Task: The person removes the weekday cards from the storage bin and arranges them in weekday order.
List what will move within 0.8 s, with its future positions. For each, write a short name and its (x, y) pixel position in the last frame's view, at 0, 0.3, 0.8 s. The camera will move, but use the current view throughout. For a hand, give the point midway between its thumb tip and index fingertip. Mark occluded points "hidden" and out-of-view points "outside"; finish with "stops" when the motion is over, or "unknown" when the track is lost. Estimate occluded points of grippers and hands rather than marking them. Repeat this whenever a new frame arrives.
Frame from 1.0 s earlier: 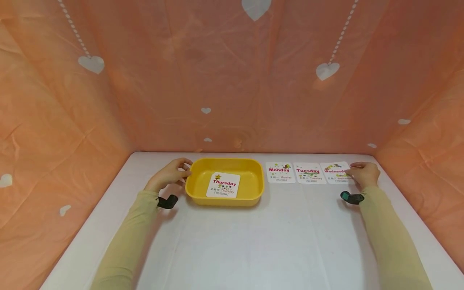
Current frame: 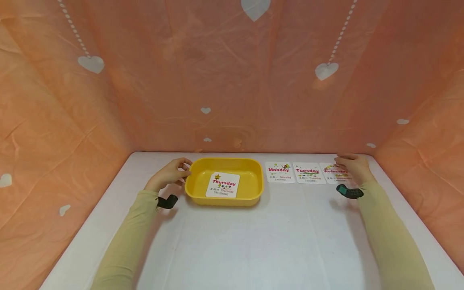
right hand: (334, 156) (314, 151) (283, 147)

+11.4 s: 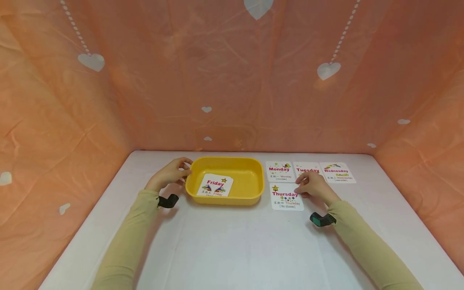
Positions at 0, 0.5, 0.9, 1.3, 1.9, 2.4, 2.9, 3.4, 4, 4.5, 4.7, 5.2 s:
right hand: (293, 189) (294, 185) (289, 172) (268, 162) (241, 160) (232, 163) (226, 165) (221, 170) (221, 171) (221, 171) (223, 173) (224, 176)

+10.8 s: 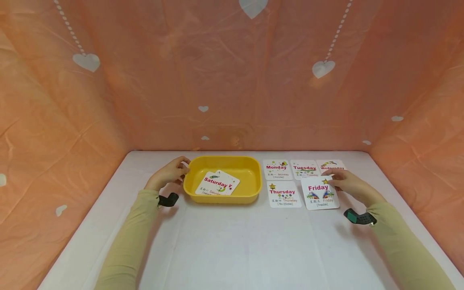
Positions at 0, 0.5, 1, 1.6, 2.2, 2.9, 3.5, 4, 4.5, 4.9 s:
right hand: (321, 180) (320, 184) (322, 186) (322, 187) (322, 187) (321, 186) (321, 186) (321, 187) (305, 162) (271, 152)

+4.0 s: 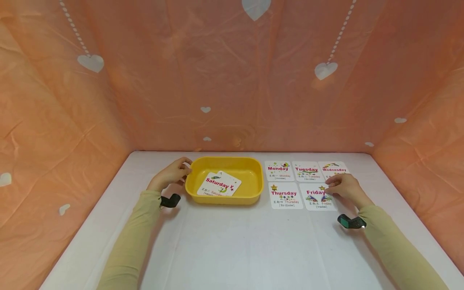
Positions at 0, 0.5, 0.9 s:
right hand: (323, 188) (307, 164) (273, 153)

